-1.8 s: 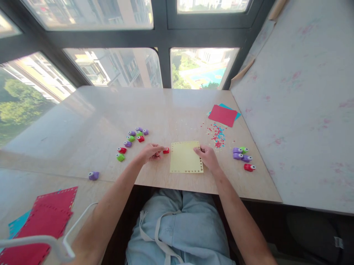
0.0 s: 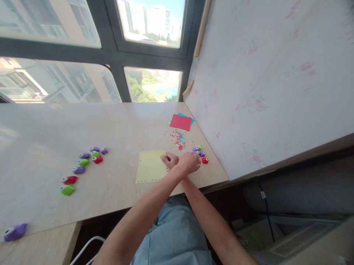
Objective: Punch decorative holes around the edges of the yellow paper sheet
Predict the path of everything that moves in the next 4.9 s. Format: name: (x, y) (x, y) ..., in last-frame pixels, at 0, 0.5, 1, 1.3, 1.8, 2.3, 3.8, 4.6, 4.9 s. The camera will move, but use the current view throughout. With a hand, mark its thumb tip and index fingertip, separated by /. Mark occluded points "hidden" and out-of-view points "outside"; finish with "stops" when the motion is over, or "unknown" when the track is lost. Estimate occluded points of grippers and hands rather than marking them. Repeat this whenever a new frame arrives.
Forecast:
red craft punch: (97, 159) (97, 159) (97, 159) (97, 159) (97, 159) (97, 159) (97, 161) (124, 164) (126, 163)
left hand: (197, 164)/(197, 164) (199, 158)/(198, 160) (173, 157)/(169, 163) (127, 170)/(125, 177) (132, 170)/(132, 170) (130, 161)/(126, 147) (98, 163)/(96, 157) (122, 168)/(123, 161) (125, 166)/(127, 161)

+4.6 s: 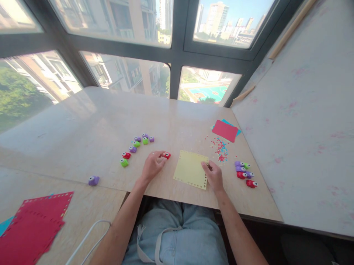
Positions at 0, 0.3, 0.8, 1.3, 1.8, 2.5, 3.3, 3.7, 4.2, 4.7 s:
red craft punch: (166, 155) (167, 155) (148, 147) stops
green craft punch: (145, 141) (145, 141) (145, 141) (145, 141) (145, 141) (147, 142) (163, 149) (168, 157) (171, 159) (174, 160)
left hand: (165, 159)/(166, 152) (167, 158)/(170, 154) (151, 144)/(150, 138) (152, 139)/(153, 139) (142, 138)/(145, 134) (147, 145)/(146, 141) (163, 152)/(162, 147) (174, 158)/(171, 153) (170, 162)/(175, 153) (173, 163)/(178, 158)

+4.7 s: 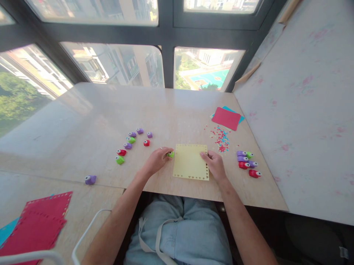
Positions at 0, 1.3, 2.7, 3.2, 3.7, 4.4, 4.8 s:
right hand: (201, 153)/(202, 158) (199, 153)/(198, 156) (198, 151)/(196, 154) stops

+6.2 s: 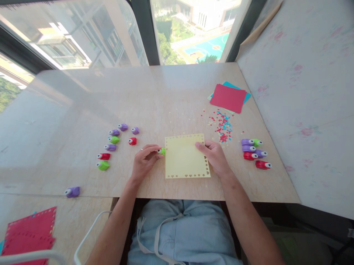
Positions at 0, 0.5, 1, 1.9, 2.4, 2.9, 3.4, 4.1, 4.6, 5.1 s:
left hand: (161, 155)/(161, 149) (162, 155)/(162, 149) (164, 156)/(164, 151) (165, 156)/(161, 147) (162, 157)/(163, 152) (162, 157)/(162, 151) (163, 157)/(164, 151) (163, 157)/(163, 151) (163, 156)/(164, 152) (157, 149)/(152, 158)

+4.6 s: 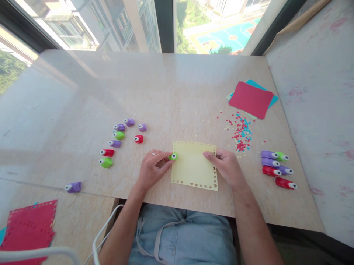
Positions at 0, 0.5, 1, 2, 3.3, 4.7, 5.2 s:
green craft punch: (173, 157) (173, 157) (172, 159) (173, 160) (173, 159) (168, 160) (156, 149)
left hand: (171, 161)/(173, 155) (166, 153)/(159, 162) (175, 155)/(164, 163) (175, 155)/(168, 163) (176, 158)/(170, 165) (167, 159)/(157, 157) (161, 152)/(158, 149)
right hand: (205, 153)/(202, 156) (204, 154)/(202, 156) (204, 155)/(202, 158) (204, 155)/(205, 160) (204, 156)/(205, 160) (217, 157)/(215, 159) (217, 157)/(212, 155)

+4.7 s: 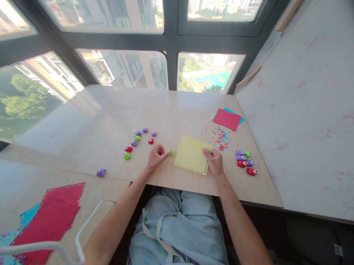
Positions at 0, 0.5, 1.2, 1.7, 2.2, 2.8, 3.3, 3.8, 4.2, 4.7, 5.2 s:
yellow paper sheet: (193, 155) (193, 155) (192, 158) (183, 160) (226, 159) (215, 178) (216, 181) (218, 183) (216, 179) (211, 174) (195, 165)
green craft punch: (171, 152) (164, 145) (158, 143) (159, 143) (159, 144) (213, 142) (242, 164) stops
left hand: (171, 151)/(164, 151) (167, 147)/(164, 147) (160, 143)/(158, 144) (161, 144)/(158, 144) (162, 144)/(160, 144) (216, 145)/(214, 141) (241, 168)/(240, 169) (239, 166)/(238, 165) (227, 147)/(219, 152) (157, 146)/(156, 149) (153, 145)/(153, 141)
right hand: (203, 149)/(203, 154) (203, 149)/(201, 151) (199, 150)/(202, 156) (189, 152)/(191, 156) (237, 155)/(237, 156) (229, 174)/(227, 177) (230, 175)/(228, 181) (231, 176)/(228, 181) (230, 174)/(227, 178) (224, 169)/(223, 172) (203, 159)/(204, 160)

